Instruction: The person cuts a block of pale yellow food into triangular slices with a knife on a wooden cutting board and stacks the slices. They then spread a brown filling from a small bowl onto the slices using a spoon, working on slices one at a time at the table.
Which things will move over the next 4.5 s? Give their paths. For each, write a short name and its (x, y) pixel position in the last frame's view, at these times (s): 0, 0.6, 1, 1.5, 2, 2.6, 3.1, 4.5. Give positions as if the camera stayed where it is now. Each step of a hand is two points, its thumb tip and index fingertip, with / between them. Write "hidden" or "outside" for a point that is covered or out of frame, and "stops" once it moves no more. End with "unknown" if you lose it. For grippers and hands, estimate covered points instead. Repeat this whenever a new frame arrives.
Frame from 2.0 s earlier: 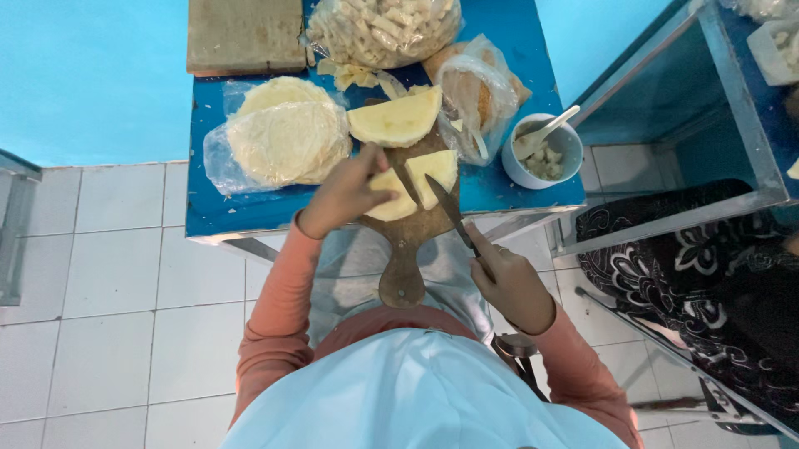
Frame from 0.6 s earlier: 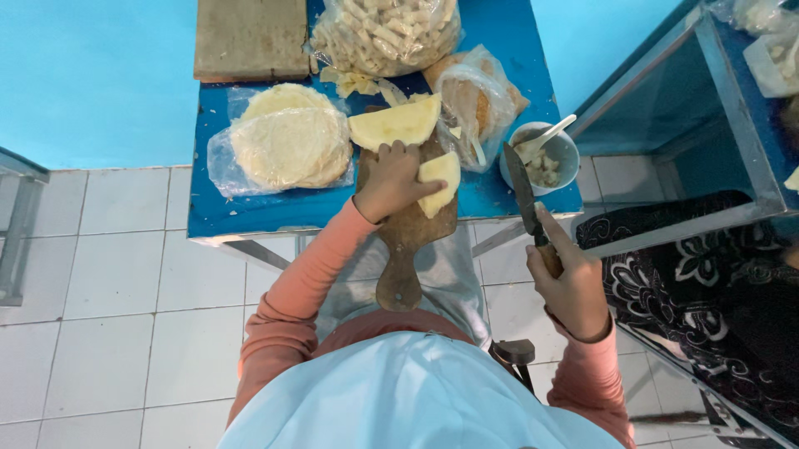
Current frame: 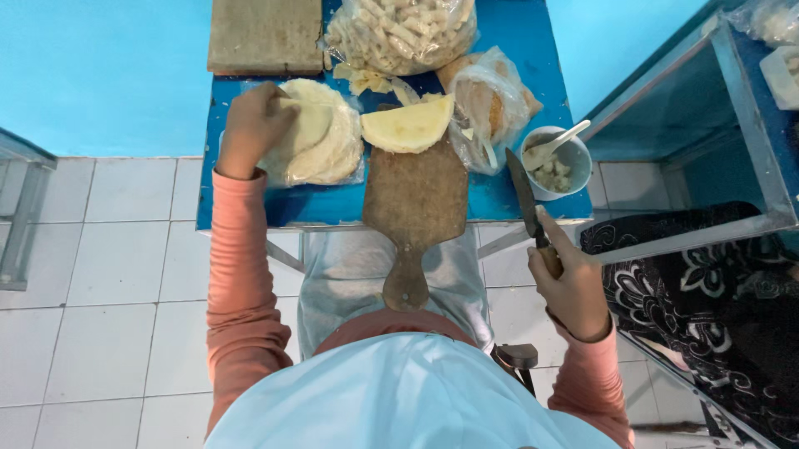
knife with wooden handle: (533, 217) (522, 222) (522, 220) (534, 218) (479, 221) (456, 220) (461, 221) (447, 206)
cut stack of pale yellow wrappers: (408, 127) (419, 124) (414, 127) (445, 172) (431, 197) (430, 196) hidden (427, 192)
left hand: (302, 100)/(288, 89) (417, 115)/(403, 100) (414, 128)/(398, 107) (440, 169)/(434, 150) (420, 190)/(409, 185) (430, 236)/(425, 198) unknown
right hand: (533, 254)/(542, 211) (524, 256)/(532, 211) (525, 256)/(532, 211) (533, 253)/(543, 208) (488, 264)/(491, 216) (472, 260)/(463, 215) (477, 260)/(467, 215) (466, 248)/(449, 202)

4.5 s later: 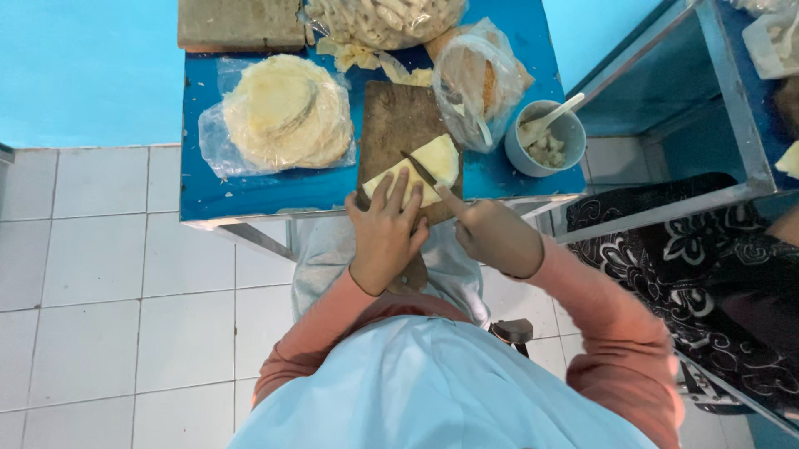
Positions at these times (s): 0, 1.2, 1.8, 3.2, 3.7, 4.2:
knife with wooden handle: (439, 187) (445, 201) (448, 207) (518, 254) (527, 242) (523, 236)
left hand: (423, 219)/(420, 184) (424, 224)/(425, 197) (425, 225)/(427, 197) (416, 202)/(414, 182) (436, 254)/(429, 199) (411, 194)/(387, 175)
right hand: (460, 228)/(442, 182) (468, 248)/(455, 201) (469, 256)/(456, 207) (528, 289)/(526, 243) (533, 278)/(540, 229) (529, 271)/(538, 222)

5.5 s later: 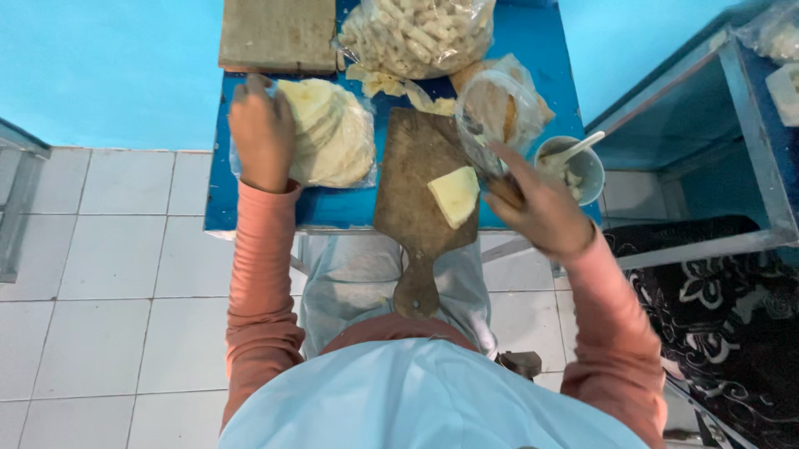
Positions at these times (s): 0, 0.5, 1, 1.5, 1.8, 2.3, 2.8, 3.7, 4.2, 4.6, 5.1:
knife with wooden handle: (492, 168) (403, 91) (404, 100) stops
cut stack of pale yellow wrappers: (456, 195) (456, 195) (456, 195) (457, 205) (427, 184) (419, 189) (412, 193) (394, 196) (407, 199) (409, 200) (393, 200)
thin triangular wrapper slice: hidden hidden hidden hidden hidden hidden (449, 186) (432, 154) stops
left hand: (280, 91)/(270, 79) (426, 271)/(427, 241) (459, 340)/(442, 315) (424, 242)/(420, 222) (417, 191)/(418, 178) (416, 197)/(410, 187) (409, 199)/(402, 188) (392, 201)/(385, 190) (406, 209)/(406, 197) (423, 221)/(407, 202) (388, 205)/(384, 193)
right hand: (491, 201)/(496, 143) (427, 109)/(412, 60) (449, 166)/(432, 130) (460, 208)/(454, 145) (435, 189)/(466, 141) (443, 195)/(458, 157) (465, 190)/(475, 154) (429, 200)/(445, 154) (420, 222)/(439, 184) (431, 213)/(444, 176) (499, 175)/(508, 152)

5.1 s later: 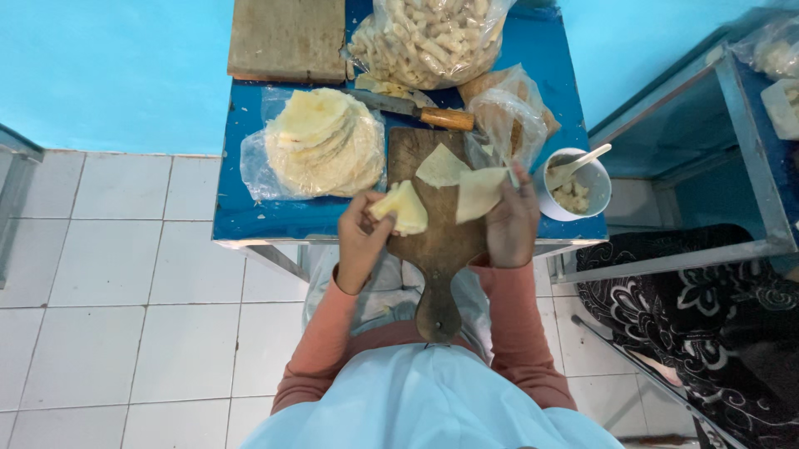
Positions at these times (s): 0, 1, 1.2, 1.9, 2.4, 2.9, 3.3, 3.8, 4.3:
cut stack of pale yellow wrappers: (401, 208) (412, 214) (418, 216) (413, 220) (392, 209) stops
thin triangular wrapper slice: (478, 192) (445, 183) stops
thin triangular wrapper slice: hidden hidden hidden (452, 215) (430, 218) (432, 166) (434, 170) (442, 167) (442, 167)
thin triangular wrapper slice: hidden hidden hidden hidden hidden (405, 222) (406, 220) (421, 221) (433, 241)
left hand: (394, 213)/(390, 201) (410, 226)/(407, 211) (419, 231)/(415, 213) (414, 220)/(405, 204) (434, 234)/(426, 209) (391, 215)/(389, 208) (393, 217)/(392, 203) (416, 227)/(413, 225) (431, 243)/(429, 233)
right hand: (504, 184)/(513, 161) (423, 241)/(447, 195) (435, 232)/(457, 199) (469, 214)/(484, 183) (449, 226)/(465, 206) (442, 166)/(438, 133) (447, 158)/(444, 122) (430, 233)/(453, 197) (448, 232)/(471, 196)

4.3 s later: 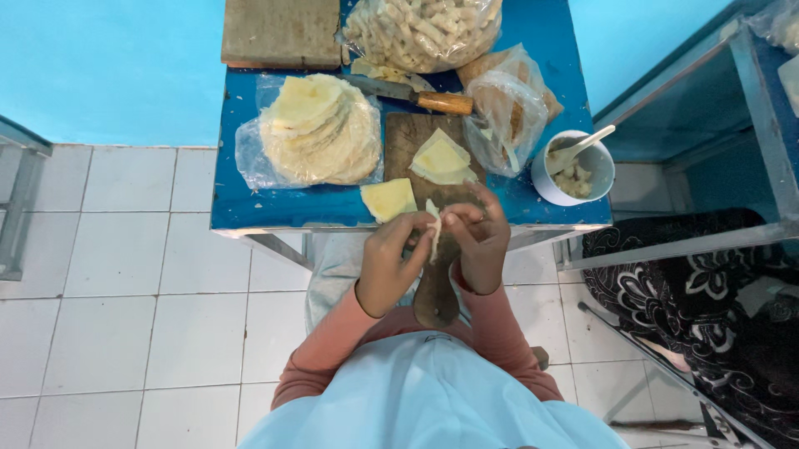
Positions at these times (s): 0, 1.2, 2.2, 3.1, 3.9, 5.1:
cut stack of pale yellow wrappers: (388, 198) (388, 198) (388, 198) (388, 198) (388, 198) (404, 204)
thin triangular wrapper slice: (433, 228) (436, 213) (441, 216) (440, 169) (452, 195) (439, 184)
left hand: (430, 231)/(428, 221) (420, 214)/(415, 208) (430, 214)/(439, 210) (429, 170)/(419, 164) (430, 201)/(427, 179) (412, 191)/(403, 167)
right hand: (449, 219)/(472, 182) (451, 216)/(472, 181) (442, 227)/(454, 208) (447, 175)/(464, 137) (459, 202)/(480, 161) (462, 181)/(478, 155)

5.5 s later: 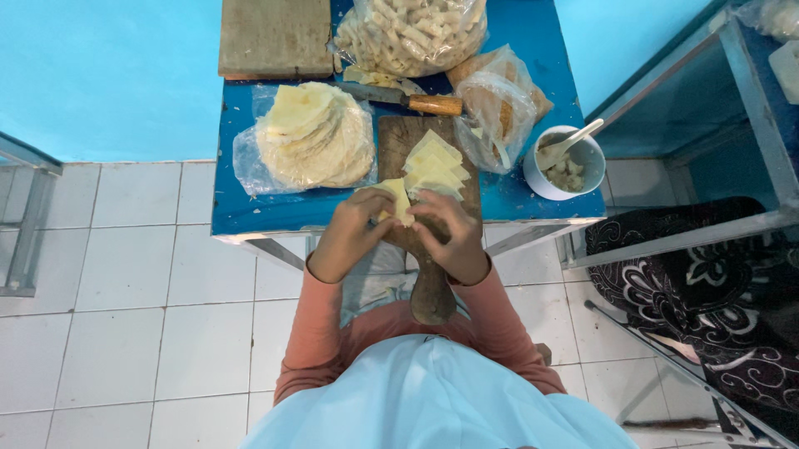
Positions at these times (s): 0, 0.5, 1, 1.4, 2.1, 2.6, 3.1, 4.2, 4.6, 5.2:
cut stack of pale yellow wrappers: (395, 201) (390, 204) (374, 197) (374, 197) (384, 222) (401, 229) (415, 216) (395, 216) (359, 208) (367, 210)
thin triangular wrapper slice: hidden hidden (446, 225) (435, 204) stops
thin triangular wrapper slice: hidden hidden hidden hidden hidden hidden hidden (477, 209) (437, 213) (432, 218)
left hand: (395, 223)/(389, 211) (353, 192)/(352, 191) (431, 220)/(425, 194) (418, 202)/(416, 181) (388, 210)/(366, 198) (401, 199)/(395, 201) (418, 224)/(409, 190) (384, 222)/(384, 191) (348, 213)/(345, 183) (357, 214)/(353, 186)
right hand: (417, 223)/(424, 191) (426, 218)/(440, 181) (455, 220)/(476, 178) (449, 200)/(471, 166) (448, 204)/(456, 176) (403, 254)/(422, 215) (425, 240)/(463, 198) (501, 204)/(513, 178) (430, 229)/(442, 190) (436, 225)/(451, 206)

